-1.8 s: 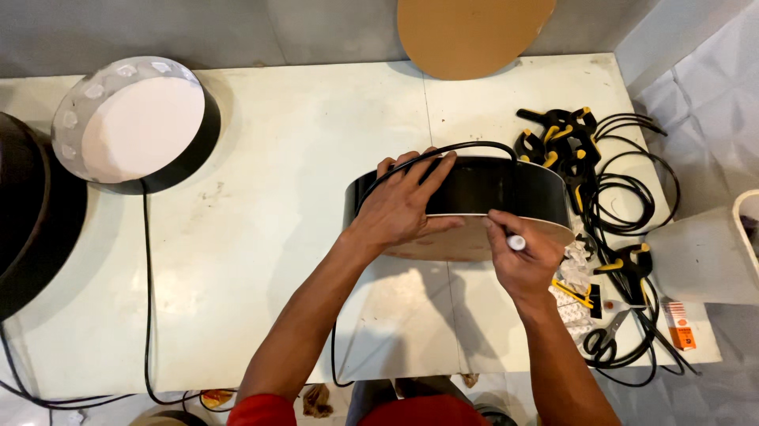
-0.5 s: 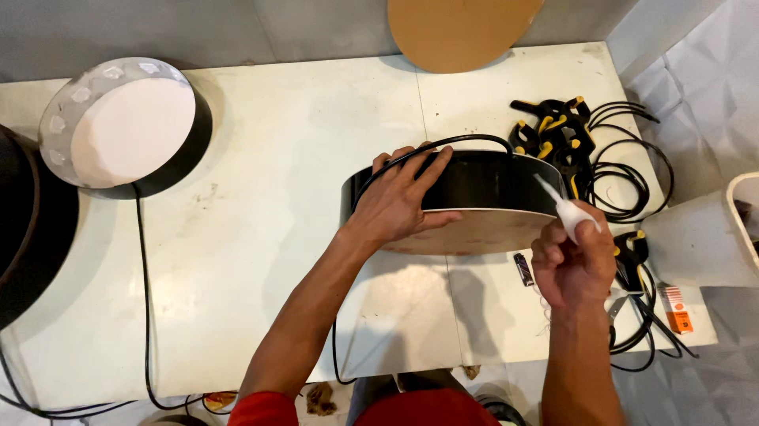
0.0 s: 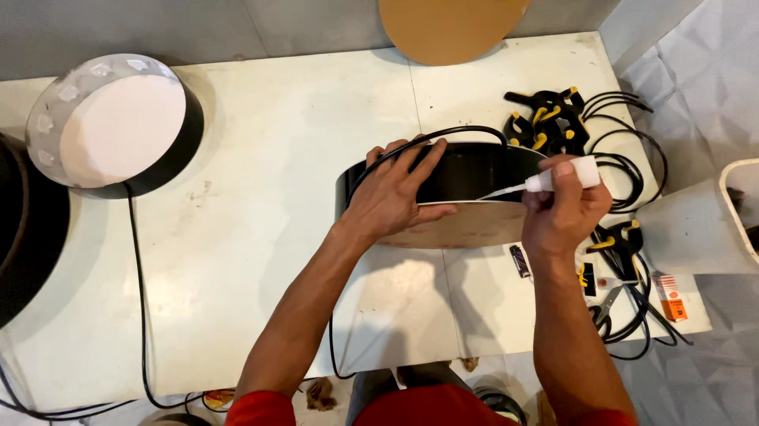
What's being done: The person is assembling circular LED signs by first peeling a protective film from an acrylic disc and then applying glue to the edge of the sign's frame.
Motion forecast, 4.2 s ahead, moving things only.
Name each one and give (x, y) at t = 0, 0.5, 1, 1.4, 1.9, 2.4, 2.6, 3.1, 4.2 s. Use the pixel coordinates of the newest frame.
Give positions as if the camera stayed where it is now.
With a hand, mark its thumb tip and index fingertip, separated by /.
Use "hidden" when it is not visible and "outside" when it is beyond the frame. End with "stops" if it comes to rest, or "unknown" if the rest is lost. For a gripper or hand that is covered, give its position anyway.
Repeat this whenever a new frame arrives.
small white glue bottle: (561, 178) (551, 175) (552, 173) (551, 173) (576, 175) (514, 220) (507, 220) stops
right hand: (563, 164)/(541, 165) (542, 163)/(529, 168) (541, 160)/(529, 166) (540, 157)/(528, 164) (576, 163)/(559, 165) (489, 211)/(498, 199) (480, 206)/(482, 197) (482, 202)/(491, 201) (481, 204)/(493, 188)

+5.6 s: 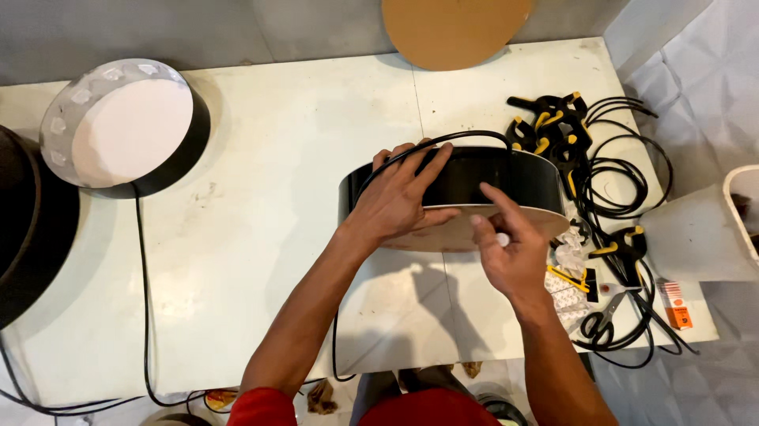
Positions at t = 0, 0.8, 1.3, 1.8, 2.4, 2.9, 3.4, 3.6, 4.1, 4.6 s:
black round LED sign frame with brown backing: (452, 199) (465, 200) (471, 198) (417, 220) stops
small white glue bottle: (502, 239) (495, 227) (483, 235) (494, 253) (510, 251) (560, 233) (571, 213) (557, 199) (547, 191) (541, 191)
black power cable of the sign: (423, 143) (414, 158) (407, 160) (401, 171) (406, 178) stops
left hand: (454, 215)/(451, 146) (409, 248)/(381, 157) (421, 227)/(401, 168) (426, 234)/(422, 178) (443, 233)/(437, 176) (440, 231)/(423, 167) (443, 231)/(427, 166) stops
right hand: (475, 220)/(477, 193) (474, 215)/(473, 196) (470, 217)/(457, 209) (467, 228)/(463, 223) (479, 229)/(483, 222) (545, 244)/(553, 214) (582, 209)/(566, 199) (569, 187)/(543, 188) (541, 174)/(524, 181) (534, 173)/(520, 180)

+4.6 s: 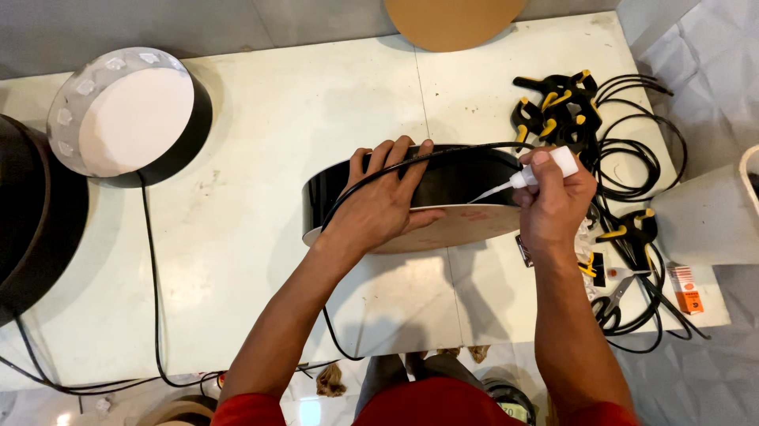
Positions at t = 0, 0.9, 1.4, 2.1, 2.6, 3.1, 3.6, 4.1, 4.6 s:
small white glue bottle: (544, 169) (563, 188) (511, 223) (521, 217) (532, 231) (499, 244) (495, 231) (392, 162) outside
black power cable of the sign: (402, 162) (388, 161) (395, 160) (400, 160) (405, 161) (408, 162) (402, 159) (362, 193) (344, 44)
left hand: (442, 214)/(429, 144) (435, 214)/(424, 145) (438, 214)/(426, 145) (442, 214)/(430, 144) (445, 214)/(431, 143) (446, 215)/(434, 143) (427, 220)/(439, 138) (442, 215)/(443, 165) (444, 225)/(450, 142)
right hand: (537, 150)/(522, 159) (582, 177)/(564, 174) (476, 217)/(496, 198) (474, 207)/(492, 187) (492, 216)/(513, 190) (470, 231)/(481, 202) (458, 213)/(458, 198) (397, 170)/(383, 158) outside

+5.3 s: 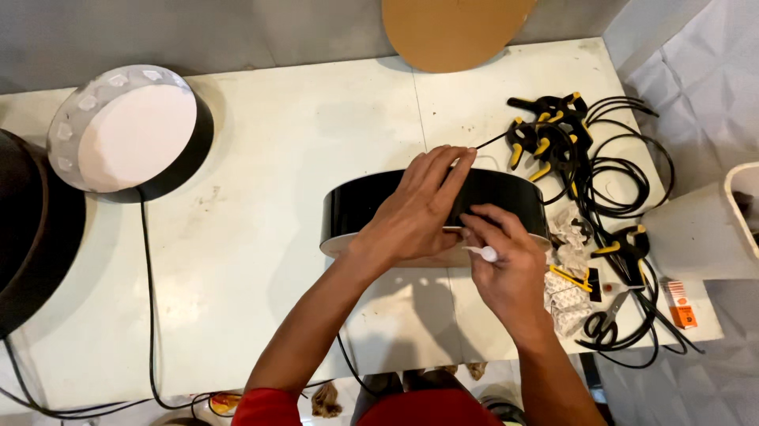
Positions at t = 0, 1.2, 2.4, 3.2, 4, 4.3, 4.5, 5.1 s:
black round LED sign frame with brown backing: (434, 218) (437, 219) (399, 225) stops
small white glue bottle: (486, 253) (516, 267) (555, 247) (545, 220) (546, 225) (547, 226) (547, 228) (569, 229)
left hand: (451, 233)/(471, 145) (439, 241)/(437, 181) (426, 244)/(426, 188) stops
right hand: (467, 228)/(464, 215) (497, 231)/(490, 229) (563, 245)/(558, 231) (537, 213)/(522, 213) (535, 217)/(524, 213) (535, 217)/(524, 213) (537, 219)/(526, 213) (572, 224)/(561, 214)

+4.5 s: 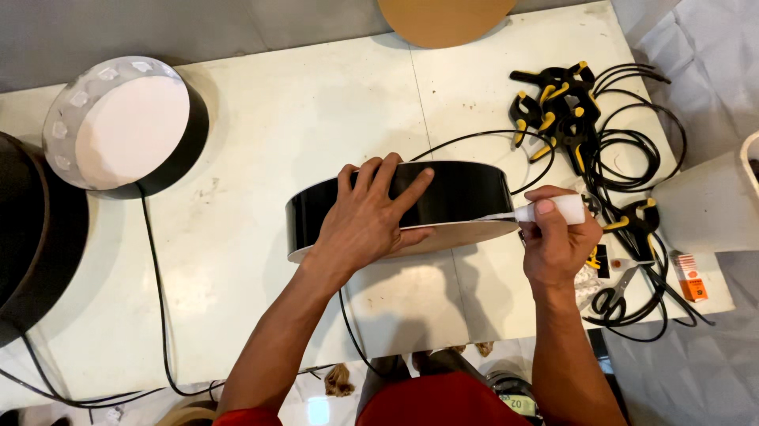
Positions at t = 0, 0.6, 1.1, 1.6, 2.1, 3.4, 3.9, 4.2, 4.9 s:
black round LED sign frame with brown backing: (401, 212) (400, 212) (402, 210) (403, 211) (403, 209) (415, 211) (428, 208) (429, 211) (389, 224)
small white glue bottle: (551, 211) (575, 211) (511, 236) (511, 241) (511, 237) (474, 249) (501, 250) (513, 253) (497, 271)
left hand: (431, 232)/(429, 174) (431, 232)/(428, 173) (430, 232)/(430, 174) (435, 231)/(434, 174) (435, 229)/(434, 173) (429, 235)/(457, 147) (409, 238)/(397, 166) (421, 236)/(411, 169) (427, 249)/(423, 187)
right hand: (541, 203)/(529, 196) (578, 206)/(566, 196) (478, 229)/(496, 205) (477, 224)/(492, 205) (480, 223)/(494, 202) (448, 229)/(449, 215) (480, 225)/(479, 217) (488, 226)/(485, 220) (478, 245)/(473, 238)

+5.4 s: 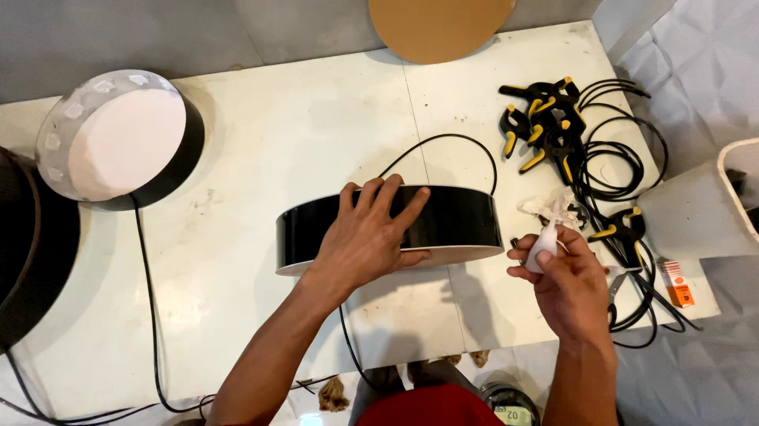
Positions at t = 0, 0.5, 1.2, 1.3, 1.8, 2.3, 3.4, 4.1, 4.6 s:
small white glue bottle: (543, 247) (550, 235) (548, 235) (548, 234) (563, 237) (516, 261) (517, 254) (497, 266) (499, 280)
left hand: (425, 256)/(425, 195) (429, 255)/(428, 194) (433, 255)/(429, 194) (432, 254)/(430, 192) (432, 254)/(430, 192) (431, 256)/(432, 193) (430, 256)/(431, 195) (436, 253)/(437, 193) (439, 254)/(442, 190)
right hand: (541, 256)/(546, 235) (561, 231)/(539, 226) (539, 226)/(526, 225) (538, 226)/(527, 224) (563, 229)/(548, 224) (491, 263)/(500, 252) (473, 251)/(486, 235) (467, 258)/(508, 224) (472, 259)/(481, 229)

